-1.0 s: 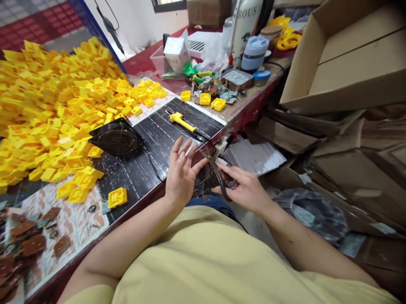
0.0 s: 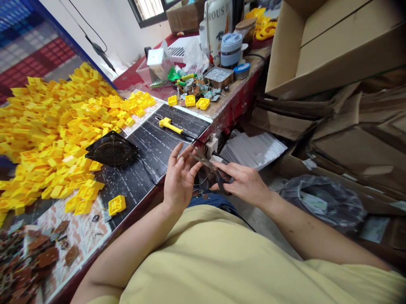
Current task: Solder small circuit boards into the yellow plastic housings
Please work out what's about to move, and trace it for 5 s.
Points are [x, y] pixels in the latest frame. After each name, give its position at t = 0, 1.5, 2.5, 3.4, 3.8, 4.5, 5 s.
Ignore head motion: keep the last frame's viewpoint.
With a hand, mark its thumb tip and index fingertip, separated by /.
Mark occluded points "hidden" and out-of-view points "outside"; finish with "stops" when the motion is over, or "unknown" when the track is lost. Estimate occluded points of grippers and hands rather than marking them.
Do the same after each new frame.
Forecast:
black-handled metal scissors: [213, 169] [231, 173] [203, 170] [206, 168] [206, 169] [222, 160] [206, 175]
left hand: [184, 157]/[182, 145] [176, 151]/[187, 145] [168, 159]/[174, 152] [172, 159]/[176, 151] [173, 160]/[177, 154] [171, 160]/[177, 154] [169, 161]/[177, 155]
right hand: [213, 185]/[212, 163] [226, 188]/[228, 167] [207, 178]/[206, 164] [210, 177]/[208, 163] [212, 177]/[209, 164] [221, 172]/[224, 156] [217, 177]/[210, 167]

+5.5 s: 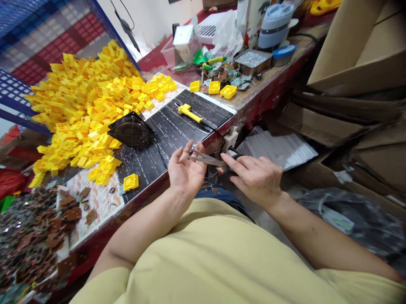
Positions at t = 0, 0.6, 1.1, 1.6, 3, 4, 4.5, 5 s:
left hand: [183, 147]/[191, 143] [186, 147]/[194, 141] [186, 148]/[195, 143] [187, 147]/[195, 142] [180, 146]/[187, 141] [168, 150]/[166, 138] [170, 150]/[170, 137] [164, 153]/[165, 136]

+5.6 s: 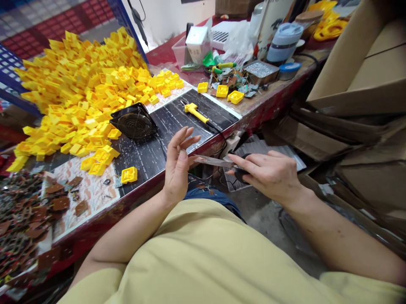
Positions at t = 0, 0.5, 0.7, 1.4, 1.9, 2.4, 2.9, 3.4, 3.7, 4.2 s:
black-handled metal scissors: [222, 163] [222, 163] [224, 164] [222, 163] [223, 161] [223, 154] [262, 95] [216, 55] [169, 132] [182, 147]
left hand: [183, 149]/[186, 130] [182, 141]/[186, 127] [182, 139]/[185, 127] [169, 139]/[178, 129] [169, 141]/[176, 142] [167, 143]/[163, 161] [167, 163]/[165, 164] [111, 142]/[124, 139] [123, 138]/[137, 128] [155, 141]/[168, 133]
right hand: [237, 166]/[230, 156] [239, 167]/[231, 159] [237, 168]/[230, 159] [225, 169]/[226, 155] [226, 168]/[221, 158] [225, 164]/[224, 154] [247, 116]/[268, 79] [195, 69]/[209, 57] [161, 144]/[164, 131] [176, 159]/[178, 146]

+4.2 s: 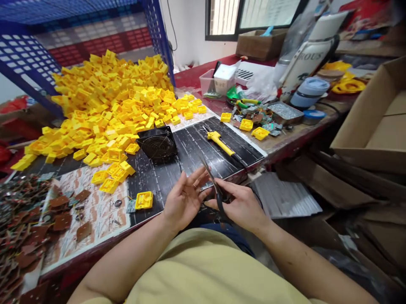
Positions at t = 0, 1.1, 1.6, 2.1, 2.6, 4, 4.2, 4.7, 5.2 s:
black-handled metal scissors: [214, 183] [273, 213] [284, 230] [288, 227] [284, 225] [295, 225] [286, 224] [270, 215] [273, 214]
left hand: [184, 170]/[204, 168] [243, 186]/[265, 198] [251, 191]/[272, 212] [271, 197]/[279, 215] [262, 196]/[275, 214] [251, 196]/[263, 215] [248, 194]/[269, 210] [248, 195]/[268, 209] [252, 196]/[266, 208]
right hand: [208, 197]/[208, 180] [270, 228]/[267, 209] [284, 244]/[279, 225] [286, 245]/[284, 224] [281, 243]/[279, 219] [286, 238]/[292, 222] [277, 234]/[287, 215] [266, 229]/[274, 212] [270, 227]/[275, 211]

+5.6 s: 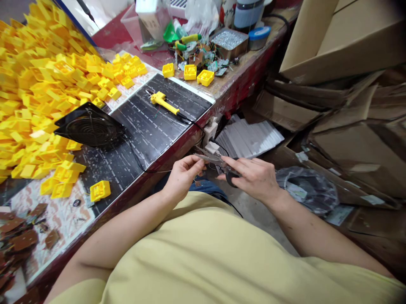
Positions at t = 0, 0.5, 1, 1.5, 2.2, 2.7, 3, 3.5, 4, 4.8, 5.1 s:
black-handled metal scissors: [219, 162] [219, 163] [227, 159] [197, 155] [184, 152] [194, 151] [193, 164] [184, 171] [184, 171] [209, 177] [221, 177]
left hand: [209, 161]/[205, 166] [207, 162]/[208, 164] [206, 161]/[205, 161] [188, 152]/[189, 147] [177, 152]/[180, 142] [178, 151]/[176, 141] [174, 159]/[175, 159] [170, 169]/[172, 170] [168, 168]/[171, 170] [197, 170]/[196, 173] [212, 168]/[206, 171]
right hand: [220, 173]/[222, 157] [226, 170]/[222, 158] [224, 169]/[224, 156] [195, 167]/[195, 155] [190, 163]/[183, 149] [190, 161]/[190, 149] [192, 185]/[193, 162] [182, 192]/[182, 169] [181, 193]/[181, 169] [209, 199]/[204, 175] [218, 197]/[214, 179]

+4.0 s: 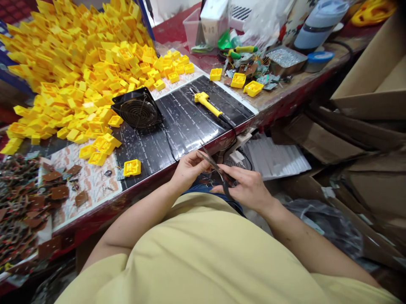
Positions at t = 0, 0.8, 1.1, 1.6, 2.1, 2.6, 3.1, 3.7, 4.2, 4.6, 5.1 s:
black-handled metal scissors: [218, 169] [242, 182] [254, 186] [252, 187] [251, 186] [251, 187] [261, 187] [252, 188] [254, 190] [254, 191] [265, 184]
left hand: [212, 161]/[209, 164] [243, 170]/[233, 173] [256, 172]/[242, 174] [257, 178]/[242, 179] [254, 180]/[242, 181] [244, 178]/[240, 182] [247, 179]/[241, 182] [243, 180]/[232, 182] [245, 181]/[227, 181] [240, 181]/[227, 183] [244, 183]/[228, 182]
right hand: [212, 189]/[215, 166] [237, 203]/[236, 179] [248, 204]/[244, 185] [245, 206]/[244, 181] [246, 209]/[243, 181] [248, 208]/[244, 182] [256, 204]/[251, 183] [253, 208]/[247, 182] [257, 212]/[248, 187] [256, 210]/[250, 190] [262, 201]/[255, 181]

